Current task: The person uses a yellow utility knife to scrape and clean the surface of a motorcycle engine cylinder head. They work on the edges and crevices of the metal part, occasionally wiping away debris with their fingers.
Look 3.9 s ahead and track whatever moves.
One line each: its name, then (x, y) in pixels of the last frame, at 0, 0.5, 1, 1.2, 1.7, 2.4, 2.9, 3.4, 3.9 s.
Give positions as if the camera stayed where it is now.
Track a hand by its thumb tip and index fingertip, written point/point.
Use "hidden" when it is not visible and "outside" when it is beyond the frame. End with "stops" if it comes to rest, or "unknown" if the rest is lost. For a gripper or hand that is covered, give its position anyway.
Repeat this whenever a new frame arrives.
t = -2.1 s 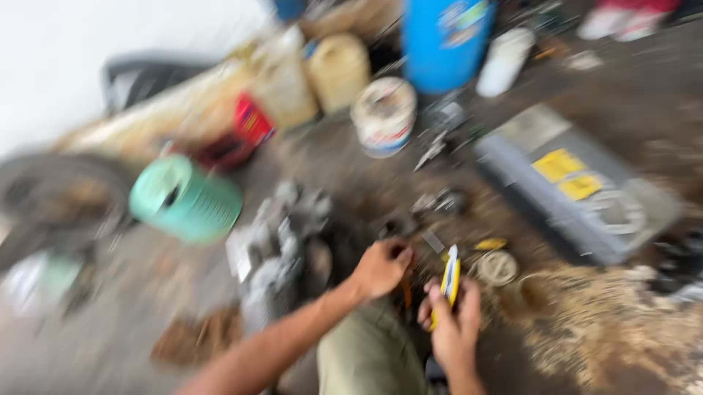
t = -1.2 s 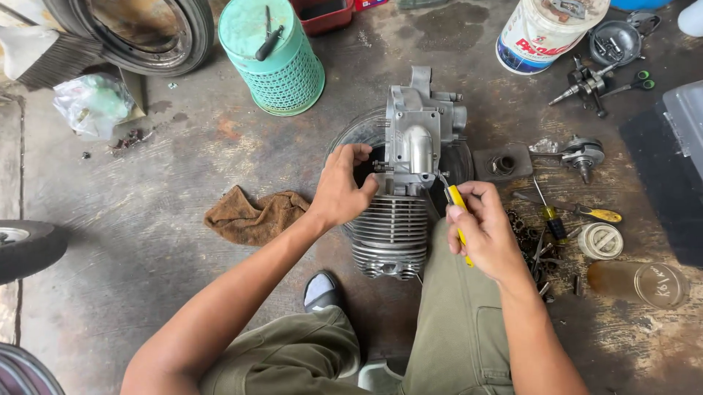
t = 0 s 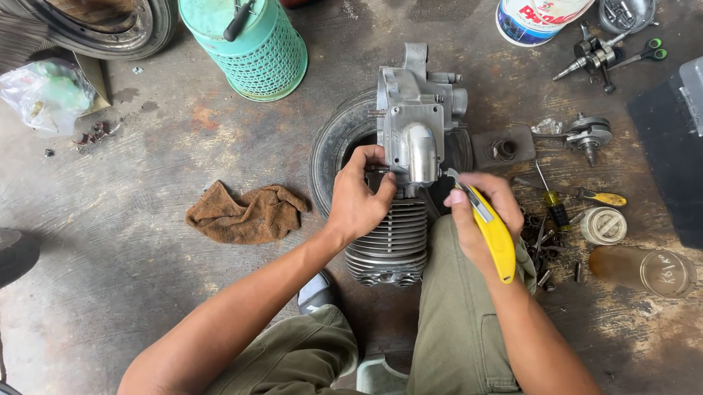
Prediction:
yellow utility knife: (490, 228) (473, 222) (489, 204) (503, 204) (494, 232) (478, 244) (501, 236) (485, 213) (493, 204)
left hand: (391, 180)/(386, 159) (394, 183)/(387, 163) (391, 183)/(384, 162) (391, 186)/(378, 169) (418, 232)/(417, 209) (268, 180)/(277, 202) (344, 175)/(343, 159) (408, 187)/(392, 160) (410, 188)/(394, 159)
right hand: (457, 192)/(464, 177) (435, 189)/(447, 178) (443, 186)/(456, 177) (454, 195)/(468, 183) (440, 233)/(454, 215) (423, 238)/(436, 225) (454, 210)/(470, 204) (438, 184)/(452, 173) (444, 185)/(455, 174)

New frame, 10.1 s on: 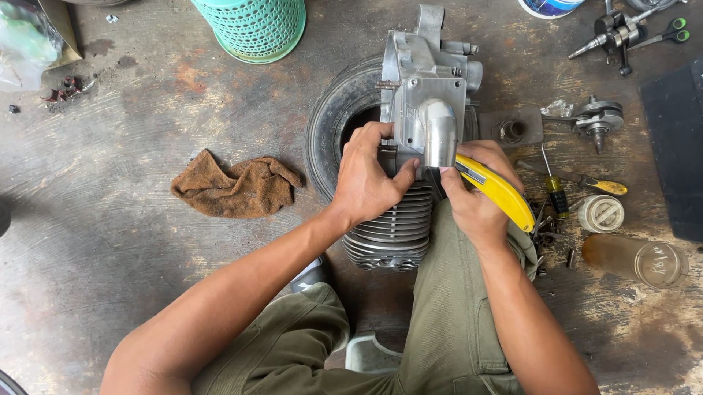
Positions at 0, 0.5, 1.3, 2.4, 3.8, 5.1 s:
yellow utility knife: (498, 190) (505, 187) (495, 191) (490, 192) (479, 199) (493, 183)
right hand: (444, 162)/(456, 153) (449, 164)/(460, 155) (440, 161)/(452, 153) (440, 160)/(453, 153) (430, 160)/(452, 154) (434, 157)/(452, 149)

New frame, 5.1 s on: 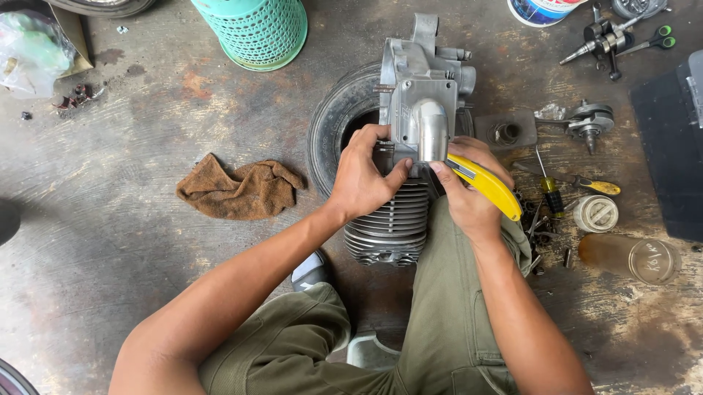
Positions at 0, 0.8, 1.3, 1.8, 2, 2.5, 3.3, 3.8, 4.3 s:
yellow utility knife: (487, 184) (487, 183) (483, 184) (490, 186) (491, 192) (486, 186) (487, 173) stops
right hand: (430, 160)/(447, 152) (430, 159)/(447, 151) (427, 159)/(444, 151) (435, 161)/(449, 152) (443, 165)/(456, 157) (446, 166)/(458, 155) (438, 156)/(455, 145) stops

